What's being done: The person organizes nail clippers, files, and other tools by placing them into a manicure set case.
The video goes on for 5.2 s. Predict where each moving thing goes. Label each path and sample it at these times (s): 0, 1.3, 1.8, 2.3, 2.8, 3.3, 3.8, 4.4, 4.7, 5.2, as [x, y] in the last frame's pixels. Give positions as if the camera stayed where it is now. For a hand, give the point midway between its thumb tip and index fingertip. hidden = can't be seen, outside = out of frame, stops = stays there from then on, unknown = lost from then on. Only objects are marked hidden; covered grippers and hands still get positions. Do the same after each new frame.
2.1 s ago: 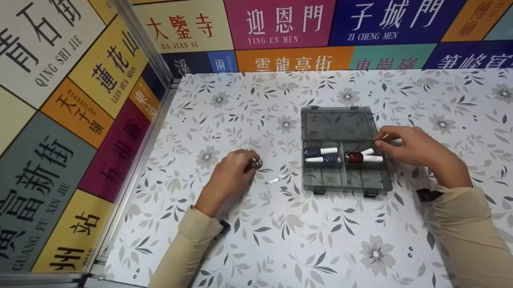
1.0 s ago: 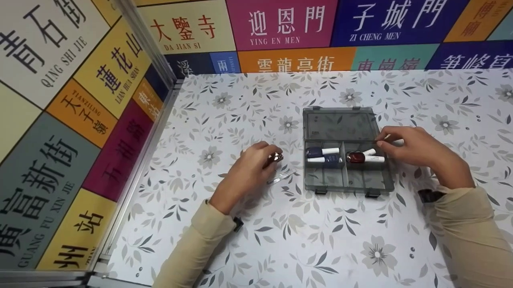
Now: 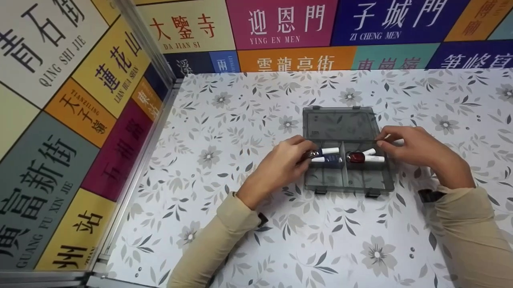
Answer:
silver nail clipper: [312, 155] [334, 168] [336, 170] [331, 174] [328, 176] [323, 176] stops
left hand: [317, 151] [340, 166] [344, 169] [339, 168] [329, 164] [315, 164] [301, 163] [288, 167] [284, 169] [285, 172]

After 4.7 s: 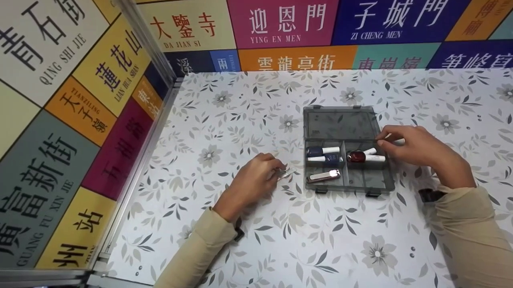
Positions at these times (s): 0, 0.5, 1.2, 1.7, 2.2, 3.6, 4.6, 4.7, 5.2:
clear plastic nail tip: [284, 170] [283, 169] [284, 169] [295, 169] [310, 168] [347, 168] [354, 171] [355, 172] [354, 176]
left hand: [285, 168] [286, 171] [287, 170] [299, 167] [314, 166] [348, 166] [358, 168] [356, 168] [342, 167]

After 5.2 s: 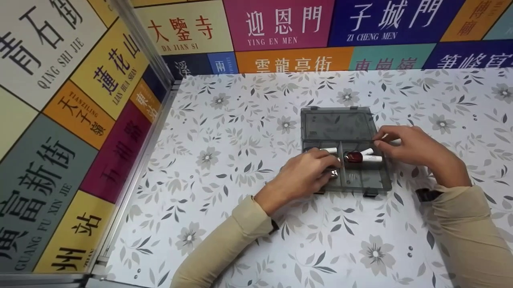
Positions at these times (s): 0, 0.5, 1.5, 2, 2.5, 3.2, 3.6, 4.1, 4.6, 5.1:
clear plastic nail tip: [283, 175] [283, 175] [283, 175] [283, 175] [284, 175] [288, 170] [297, 170] [316, 169] [335, 170] [348, 171]
left hand: [339, 167] [321, 167] [295, 169] [293, 174] [291, 172] [296, 169] [304, 168] [320, 167] [338, 168] [350, 170]

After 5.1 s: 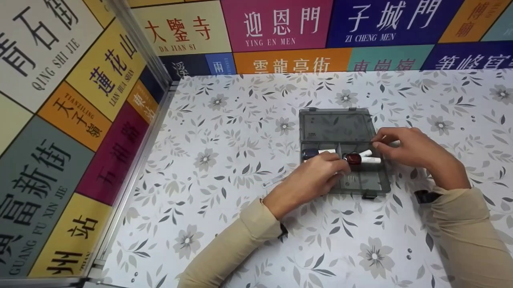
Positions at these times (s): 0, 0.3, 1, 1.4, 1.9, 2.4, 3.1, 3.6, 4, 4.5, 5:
clear plastic nail tip: [270, 182] [270, 182] [270, 182] [270, 182] hidden hidden hidden hidden [280, 176] [284, 175] [283, 173]
left hand: [349, 172] [354, 172] [353, 174] [351, 175] [333, 176] [307, 170] [290, 172] [287, 173] stops

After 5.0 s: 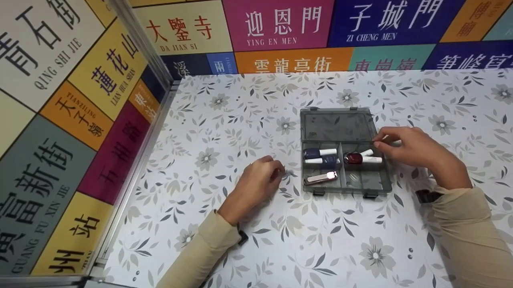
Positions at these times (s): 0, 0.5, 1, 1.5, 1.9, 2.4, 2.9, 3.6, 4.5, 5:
clear plastic nail tip: [285, 172] [285, 171] [285, 170] [288, 168] [297, 167] [315, 166] [332, 167] [353, 169] [369, 173] [369, 181]
left hand: [285, 171] [287, 171] [289, 169] [291, 167] [297, 165] [312, 165] [328, 164] [348, 165] [368, 167] [367, 167]

